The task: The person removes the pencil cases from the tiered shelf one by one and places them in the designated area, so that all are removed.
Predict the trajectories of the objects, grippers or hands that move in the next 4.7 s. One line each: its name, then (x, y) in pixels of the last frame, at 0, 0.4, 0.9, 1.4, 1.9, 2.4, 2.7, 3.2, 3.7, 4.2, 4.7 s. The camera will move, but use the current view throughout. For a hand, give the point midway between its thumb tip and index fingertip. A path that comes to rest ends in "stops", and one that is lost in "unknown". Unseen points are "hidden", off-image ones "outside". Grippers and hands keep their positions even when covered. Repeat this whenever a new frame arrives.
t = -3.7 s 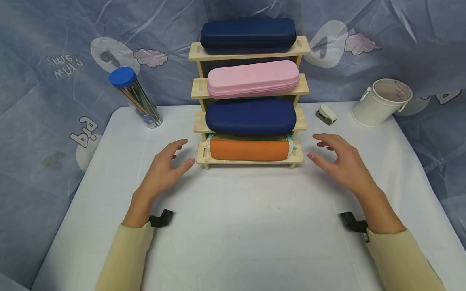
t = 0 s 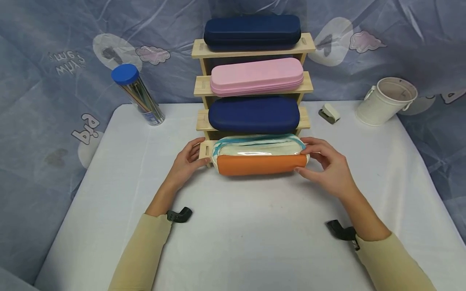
orange and clear pencil case with teal zipper: (261, 154) (266, 158) (278, 161) (294, 158) (301, 158) (306, 161) (312, 160) (327, 160) (348, 157) (368, 150) (367, 144)
right hand: (305, 162) (313, 165) (326, 169) (342, 169) (350, 171) (357, 171) (364, 171) (380, 170) (403, 169) (421, 166) (417, 160)

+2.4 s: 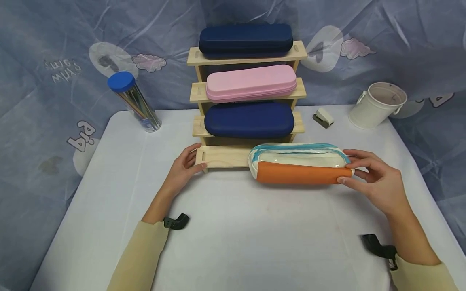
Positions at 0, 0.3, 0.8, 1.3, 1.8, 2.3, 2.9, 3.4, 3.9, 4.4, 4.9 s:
orange and clear pencil case with teal zipper: (301, 164) (307, 163) (321, 163) (341, 160) (360, 153) (360, 147) (351, 148) (347, 149) stops
right hand: (351, 174) (357, 173) (373, 172) (394, 171) (412, 168) (409, 161) (397, 159) (388, 164) (386, 163) (391, 155) (392, 147)

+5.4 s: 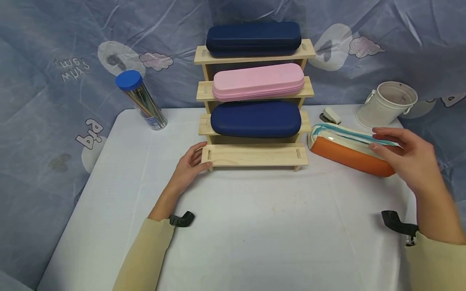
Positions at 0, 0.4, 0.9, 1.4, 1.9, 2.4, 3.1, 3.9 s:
navy blue oval pencil case: (256, 119) (256, 119) (256, 119) (256, 119) (256, 119) (255, 119) (265, 122) (280, 127)
right hand: (379, 139) (361, 132) (336, 125) (316, 127) (298, 124) (290, 125) (300, 131) (318, 136)

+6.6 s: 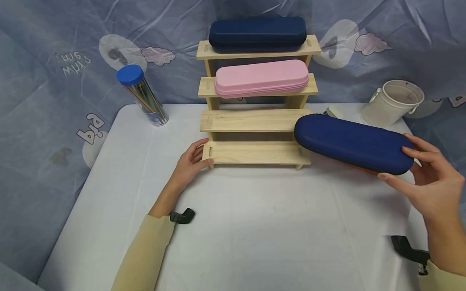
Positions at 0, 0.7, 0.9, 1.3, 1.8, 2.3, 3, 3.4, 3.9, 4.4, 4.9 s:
navy blue oval pencil case: (353, 144) (369, 151) (372, 154) (368, 163) (371, 170) (373, 178) (367, 187) stops
right hand: (398, 164) (413, 169) (415, 173) (412, 182) (416, 191) (419, 198) (406, 203) (403, 200) (399, 163) (368, 146) (345, 140)

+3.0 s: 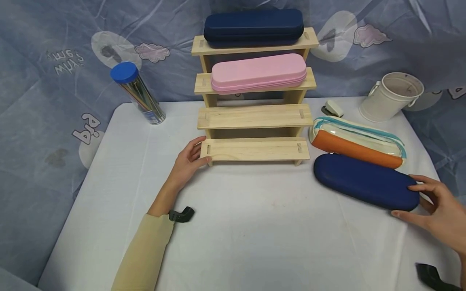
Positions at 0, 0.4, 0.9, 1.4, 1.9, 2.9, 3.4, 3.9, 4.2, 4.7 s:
right hand: (406, 197) (403, 194) (399, 158) (368, 141) (344, 135) (319, 118) (317, 115) (312, 117) stops

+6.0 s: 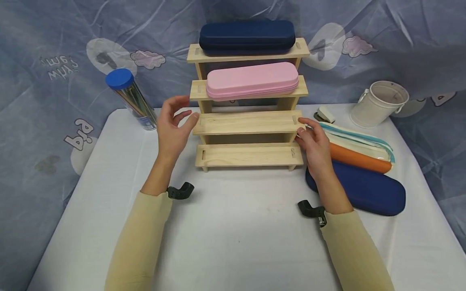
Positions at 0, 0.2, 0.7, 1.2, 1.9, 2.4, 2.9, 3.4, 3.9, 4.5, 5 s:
pink pencil case: (253, 82) (253, 82) (253, 82) (253, 82) (253, 81) (253, 82) (245, 84) (236, 88) (226, 91) (207, 93) (189, 95)
left hand: (196, 106) (199, 96) (210, 83) (217, 84) (222, 83) (224, 86) (216, 89) (207, 92) (195, 94) (178, 96) (159, 103)

